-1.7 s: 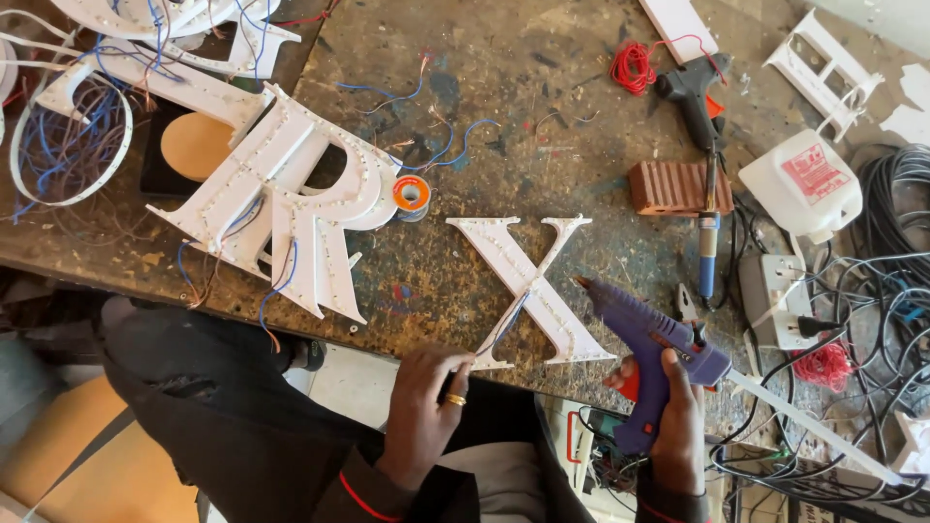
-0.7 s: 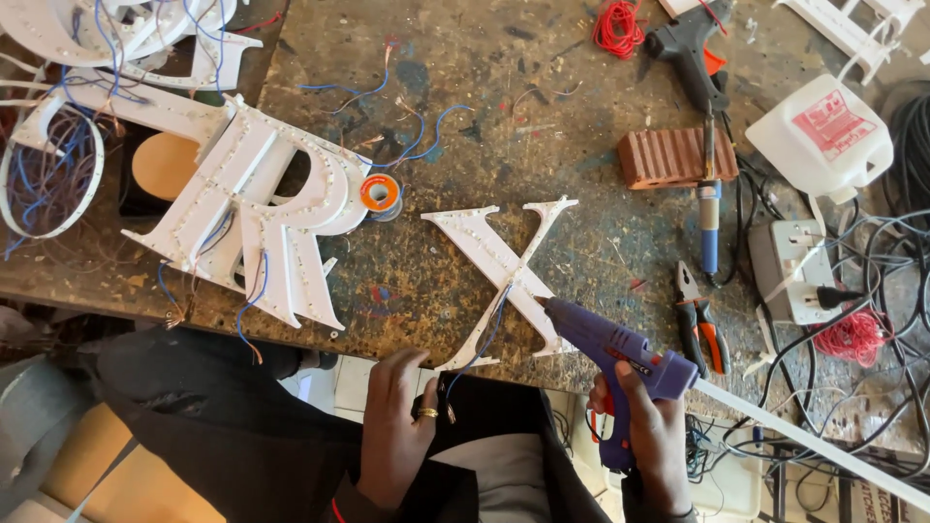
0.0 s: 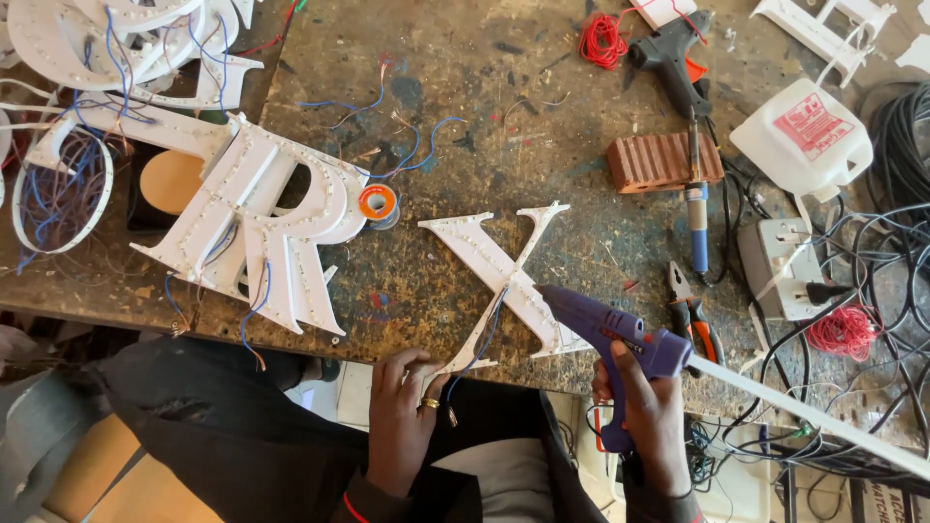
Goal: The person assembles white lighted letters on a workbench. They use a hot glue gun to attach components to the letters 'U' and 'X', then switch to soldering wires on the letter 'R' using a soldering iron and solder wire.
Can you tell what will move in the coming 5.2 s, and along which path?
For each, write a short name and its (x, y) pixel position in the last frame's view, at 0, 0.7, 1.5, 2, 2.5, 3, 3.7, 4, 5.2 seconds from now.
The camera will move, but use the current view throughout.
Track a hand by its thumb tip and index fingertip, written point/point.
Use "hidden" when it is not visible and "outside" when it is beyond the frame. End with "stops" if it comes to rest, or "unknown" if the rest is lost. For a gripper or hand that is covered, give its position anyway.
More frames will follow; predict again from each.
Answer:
white letter X with wires: (509, 279) (506, 280) (447, 177) (276, 77) outside stops
purple hot glue gun: (613, 334) (625, 323) (623, 329) (594, 324) (587, 329) (605, 342) (607, 358) (609, 348) outside
left hand: (443, 376)/(438, 366) (440, 373)/(438, 370) (336, 299)/(342, 289) (216, 273)/(208, 257) (229, 80)/(226, 56) (539, 342)/(523, 350) (580, 430)/(568, 422) (559, 421)/(559, 435) (545, 397)/(568, 387)
right hand: (616, 344)/(613, 353) (643, 341)/(640, 318) (620, 341)/(604, 329) (609, 333)/(604, 308) (590, 344)/(571, 337) (614, 368)/(577, 335) (630, 373)/(585, 343) (579, 389)/(578, 364) (928, 279)/outside

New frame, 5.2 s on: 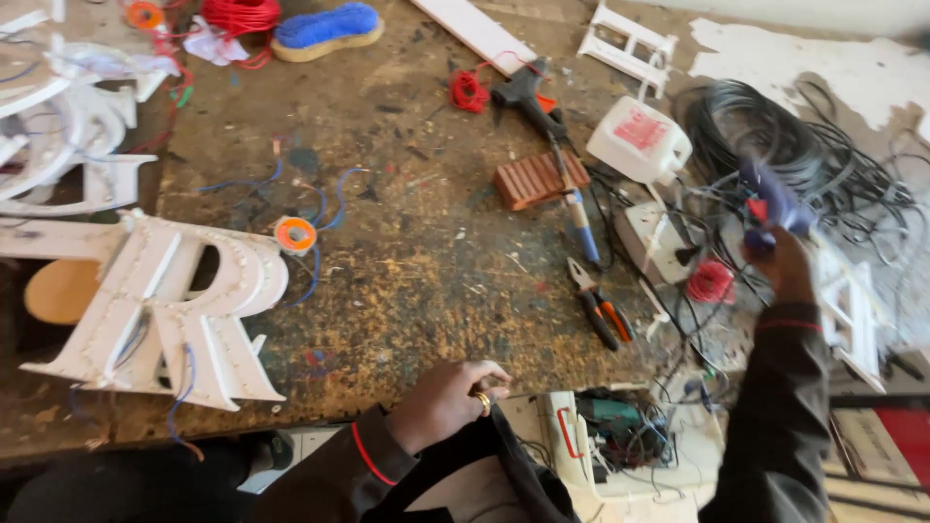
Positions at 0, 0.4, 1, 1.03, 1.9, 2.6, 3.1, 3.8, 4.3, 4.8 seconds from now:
purple hot glue gun: (775, 203) hidden hidden hidden hidden (756, 225) stops
stack of white letters with R on top: (167, 302) (167, 302) (167, 302) (167, 302) (192, 302) (179, 287) (299, 265) (448, 314) (415, 300) (423, 286)
left hand: (485, 402)/(505, 388) (463, 365)/(482, 355) (192, 265)/(182, 260) (159, 268)/(143, 264) (135, 294)/(111, 323) (101, 285)/(122, 324) (196, 301)/(196, 301) (410, 326)/(419, 322) (386, 323)/(374, 300) (392, 323)/(372, 286)
right hand: (759, 237)/(760, 227) (573, 291)/(573, 280) (249, 314)/(252, 298) (249, 316)/(253, 306) (257, 340)/(274, 301) (266, 300)/(259, 281) (344, 260)/(325, 247) (480, 337)/(494, 315) (582, 325)/(576, 313) (710, 302)/(728, 286)

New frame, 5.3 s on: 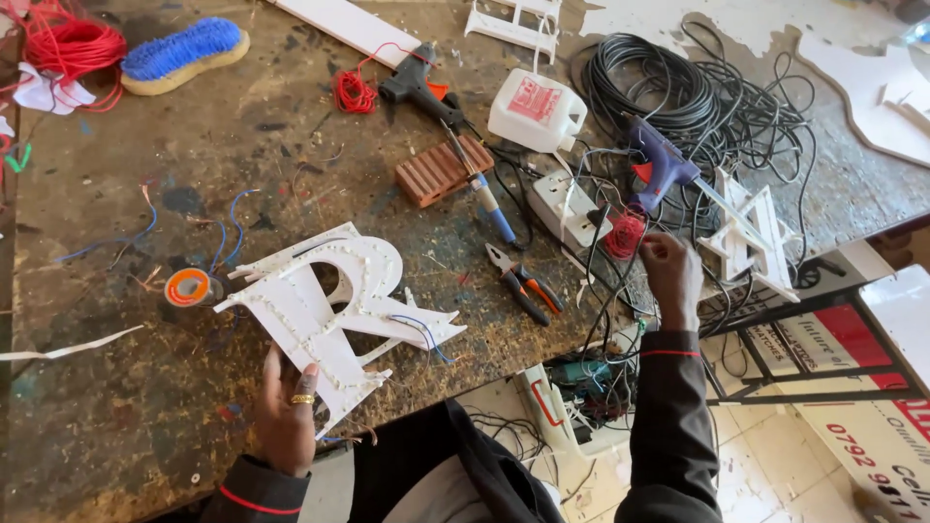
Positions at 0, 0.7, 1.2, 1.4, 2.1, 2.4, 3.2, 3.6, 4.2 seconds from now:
loose tangled bundle of thin red wire: (625, 235) (549, 287) (304, 404) (259, 425) (245, 412) (232, 425) (182, 421) (176, 387) (155, 417)
left hand: (312, 368)/(281, 334) (322, 365)/(267, 331) (241, 426)/(258, 362) (217, 403)/(239, 391) (121, 428)/(125, 417) (43, 456)/(32, 442) (61, 455)/(23, 438) (225, 420)/(234, 385) (181, 444)/(200, 396)
right hand: (640, 244)/(645, 242) (575, 269)/(568, 261) (339, 373)/(314, 377) (289, 403)/(279, 400) (337, 351)/(316, 371) (323, 363)/(323, 365) (257, 448)/(239, 431) (264, 456)/(266, 450) (266, 519)/outside

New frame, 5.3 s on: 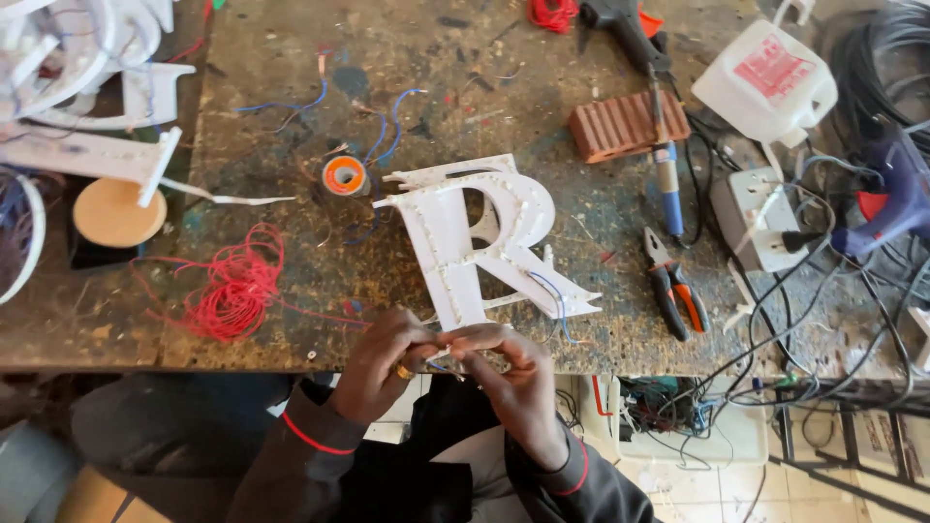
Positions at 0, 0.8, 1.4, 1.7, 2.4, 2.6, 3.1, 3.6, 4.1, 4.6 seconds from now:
pliers with black and orange handles: (670, 282) (670, 282) (670, 282) (670, 282) (670, 282) (670, 282) (639, 302) (446, 314) (444, 307) (443, 304)
left hand: (422, 352)/(438, 341) (421, 289)/(417, 295) (425, 278)/(420, 273) (425, 278)/(423, 271) (420, 286)/(421, 272) (414, 279)/(414, 274) (398, 273)/(398, 271) (385, 294)/(382, 285) (380, 302)/(396, 283) (398, 301)/(399, 285)
right hand: (452, 353)/(449, 349) (462, 289)/(460, 284) (459, 266)/(461, 261) (460, 267)/(461, 262) (498, 278)/(497, 271) (615, 293)/(632, 290) (624, 319)/(606, 303) (432, 344)/(433, 332) (430, 334)/(428, 325) (428, 330)/(426, 333)

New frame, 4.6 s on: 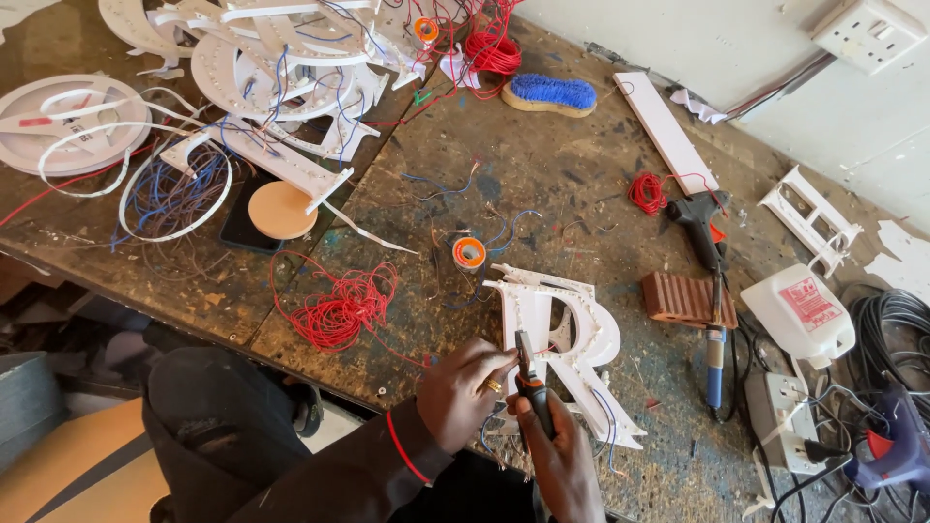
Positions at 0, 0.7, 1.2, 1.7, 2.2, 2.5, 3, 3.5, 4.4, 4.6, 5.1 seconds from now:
pliers with black and orange handles: (530, 384) (536, 388) (606, 409) (618, 430) (616, 441) (612, 434) (575, 376) (591, 381) (521, 394) stops
left hand: (506, 365)/(515, 352) (498, 372)/(516, 364) (471, 366)/(506, 344) (497, 360)/(505, 353) (493, 368)/(517, 350) (507, 365)/(512, 361) (527, 388)/(528, 386) (490, 359)/(506, 351) (478, 364)/(499, 340) (481, 367)/(500, 341) (480, 358)/(498, 338)
right hand: (521, 400)/(505, 403) (526, 401)/(525, 438) (609, 413)/(587, 428) (629, 442)/(629, 465) (622, 482)/(618, 477) (600, 482)/(597, 471) (545, 397)/(538, 394) (557, 400)/(550, 388) (513, 414)/(495, 422) (512, 410)/(494, 424) (515, 405)/(524, 441)

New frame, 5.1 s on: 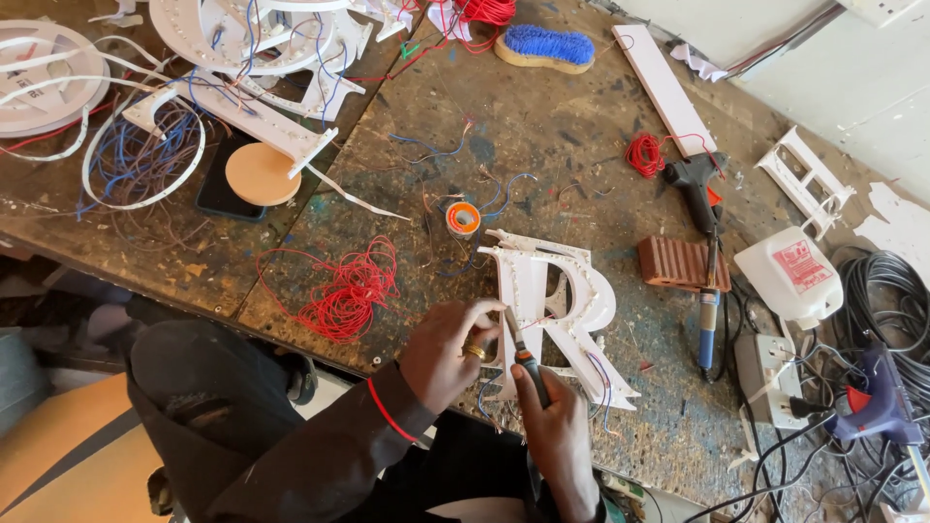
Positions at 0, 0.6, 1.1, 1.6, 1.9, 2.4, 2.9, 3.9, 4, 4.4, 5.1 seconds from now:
pliers with black and orange handles: (525, 359) (533, 415) (676, 397) (670, 391) stops
short piece of red wire: hidden (526, 378) (502, 335) (526, 356) (536, 377) (539, 401) (530, 369) (531, 384) (533, 386) (541, 412) (502, 363)
left hand: (482, 327)/(501, 307) (527, 376)/(532, 381) (503, 335)/(502, 328) (523, 358)/(523, 349) (530, 376)/(536, 371) (534, 391)/(535, 398) (531, 393)/(540, 396) (524, 390)/(523, 388) (525, 393)/(526, 385) (503, 424)/(541, 409) (483, 374)/(495, 361)
right hand: (517, 372)/(525, 408) (517, 427)/(541, 441) (658, 402)/(665, 426) (550, 384)/(553, 373) (534, 393)/(531, 387) (535, 404)/(544, 414) (682, 393)/(672, 406) (541, 396)/(541, 390) (540, 396)/(542, 394) (555, 409)/(557, 420) (739, 377)/(710, 398)

